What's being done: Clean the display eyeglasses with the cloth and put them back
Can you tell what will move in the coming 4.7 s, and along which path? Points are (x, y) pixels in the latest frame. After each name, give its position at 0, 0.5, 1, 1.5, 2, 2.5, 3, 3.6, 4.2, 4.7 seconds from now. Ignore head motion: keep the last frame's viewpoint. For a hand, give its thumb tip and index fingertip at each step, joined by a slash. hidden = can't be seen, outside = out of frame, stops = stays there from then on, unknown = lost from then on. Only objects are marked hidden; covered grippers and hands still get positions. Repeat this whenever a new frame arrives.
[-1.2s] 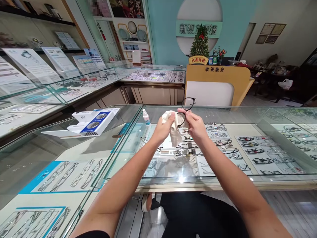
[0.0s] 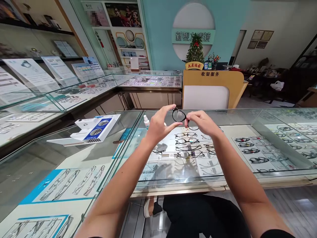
black round-framed eyeglasses: (182, 118) (180, 80) (183, 84) (185, 82) (184, 81) (183, 82) (186, 81) stops
left hand: (183, 123)/(177, 107) (179, 87)/(160, 71) (182, 92)/(162, 76) (180, 91)/(166, 75) (181, 91)/(163, 74) (183, 91)/(167, 74) (184, 92)/(168, 74) (180, 91)/(167, 75) (183, 93)/(164, 71) (182, 90)/(164, 71)
right hand: (187, 116)/(187, 128) (197, 92)/(207, 70) (190, 95)/(199, 79) (195, 90)/(205, 81) (192, 91)/(203, 82) (192, 92)/(201, 84) (193, 90)/(205, 80) (192, 89)/(206, 72) (191, 90)/(204, 73) (192, 89)/(207, 69)

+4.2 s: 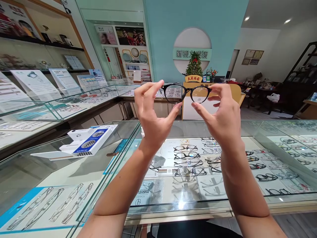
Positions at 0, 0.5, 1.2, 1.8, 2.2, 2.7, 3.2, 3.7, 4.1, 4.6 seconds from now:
black round-framed eyeglasses: (187, 93) (186, 93) (184, 93) (185, 95) (185, 95) (178, 97) (181, 110) (185, 102) (180, 101) (188, 130)
left hand: (183, 105)/(164, 84) (182, 102)/(164, 84) (176, 107)/(158, 84) (176, 105)/(162, 83) (179, 107)/(161, 82) (175, 104)/(157, 79) (185, 114)/(178, 87) (176, 101)/(173, 100) (187, 105)/(182, 110) (186, 131)/(185, 132)
right hand: (191, 103)/(205, 86) (193, 101)/(207, 82) (215, 90)/(209, 87) (217, 92)/(210, 89) (212, 91)/(207, 89) (196, 98)/(196, 97) (183, 109)/(183, 114) (186, 101)/(187, 106) (180, 110)/(178, 110) (207, 107)/(228, 124)

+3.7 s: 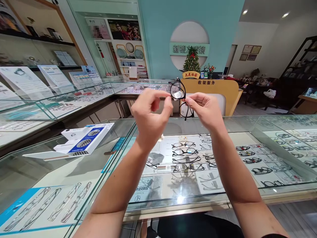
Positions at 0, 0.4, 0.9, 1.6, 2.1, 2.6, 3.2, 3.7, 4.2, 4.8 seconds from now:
black round-framed eyeglasses: (182, 99) (177, 98) (186, 127) (186, 138) (184, 140) (184, 140) (184, 140) (184, 140) (184, 140) hidden
thin metal-framed eyeglasses: (152, 164) (152, 164) (152, 164) (152, 165) (152, 166) (155, 148) (171, 130) (174, 131) (174, 127) (177, 127)
left hand: (172, 97)/(169, 96) (184, 101)/(179, 107) (184, 128)/(183, 129) (182, 136)/(183, 137) (145, 157)/(149, 156) (157, 144)/(154, 143) (174, 129)/(172, 131) (176, 130)/(173, 132) (173, 128)/(170, 131) (178, 133)/(174, 134)
right hand: (182, 97)/(184, 102) (177, 106)/(175, 107) (204, 103)/(225, 120) outside outside (232, 235)/outside (174, 130)/(176, 131) (176, 131)/(179, 135) (189, 122)/(189, 123) (178, 128)/(185, 120)

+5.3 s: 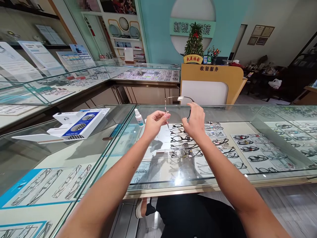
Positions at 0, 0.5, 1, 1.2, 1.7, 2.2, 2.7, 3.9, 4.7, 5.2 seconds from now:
cream cleaning cloth: (152, 125) (152, 125) (152, 125) (152, 125) (152, 125) (152, 125) (152, 125) (152, 125) (152, 125) (150, 118)
thin metal-framed eyeglasses: (171, 108) (174, 112) (181, 110) (180, 110) (180, 108) (175, 111) (171, 115) (182, 110) stops
small spray bottle: (139, 118) (139, 118) (139, 118) (139, 116) (138, 111) (153, 117) (161, 118) (135, 111) (131, 117) (131, 117)
left hand: (171, 114)/(167, 116) (174, 119)/(170, 121) (160, 110)/(164, 112) (142, 110)/(138, 104) (145, 114)/(143, 110) (145, 100)/(157, 119) (164, 111)/(165, 119) (143, 113)/(140, 109) (154, 124)/(160, 113) (148, 108)/(148, 111)
right hand: (187, 118)/(186, 104) (168, 126)/(169, 119) (173, 121)/(171, 119) (174, 119)/(172, 118) (176, 116)/(172, 118) (172, 117)/(170, 124) (168, 121)/(167, 129) (178, 111)/(173, 116) stops

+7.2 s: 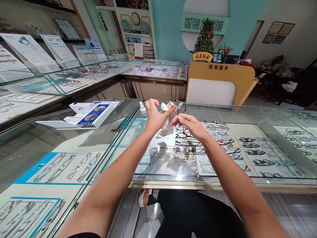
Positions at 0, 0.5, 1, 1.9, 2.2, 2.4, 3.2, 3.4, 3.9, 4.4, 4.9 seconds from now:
cream cleaning cloth: (167, 118) (173, 118) (177, 111) (178, 110) (173, 112) (173, 112) (178, 110) (176, 110) (177, 108) (181, 127) (181, 126)
thin metal-framed eyeglasses: (178, 112) (176, 114) (175, 114) (175, 113) (175, 112) (176, 112) (177, 111) (176, 111) (184, 104) (187, 102) (187, 103)
left hand: (175, 108)/(157, 106) (176, 106)/(173, 122) (177, 109)/(173, 116) (180, 114)/(174, 117) (181, 114)/(173, 119) (180, 112)/(174, 118) (176, 110)/(175, 114) (181, 113)/(176, 114) (168, 98)/(174, 107) (183, 113)/(181, 123) (190, 123)/(183, 121)
right hand: (176, 116)/(173, 124) (176, 117)/(172, 126) (176, 118)/(171, 126) (176, 117)/(172, 126) (176, 118)/(173, 127) (176, 117)/(174, 126) (179, 116)/(175, 124) (177, 117)/(175, 127) (183, 111)/(177, 117) (188, 105)/(180, 109) (187, 105)/(178, 107)

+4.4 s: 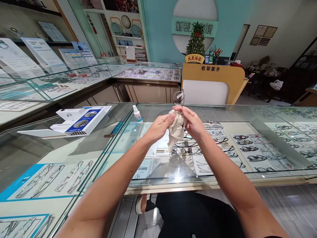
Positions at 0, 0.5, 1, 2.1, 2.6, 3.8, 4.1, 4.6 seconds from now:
cream cleaning cloth: (175, 129) (175, 128) (175, 127) (170, 126) (172, 126) (161, 114) stops
thin metal-framed eyeglasses: (180, 104) (180, 105) (179, 107) (177, 109) (175, 111) (183, 107) (180, 106) (176, 114)
left hand: (176, 115)/(176, 125) (184, 124)/(178, 123) (178, 115)/(177, 119) (173, 111)/(177, 115) (172, 108)/(175, 117) (159, 109)/(159, 111) (166, 112)/(157, 99) (177, 120)/(167, 103)
right hand: (181, 107)/(174, 111) (180, 108)/(172, 109) (178, 109)/(169, 108) (176, 112)/(173, 113) (174, 113)/(171, 113) (186, 105)/(183, 107) (185, 107)/(184, 112) (182, 113)/(184, 120)

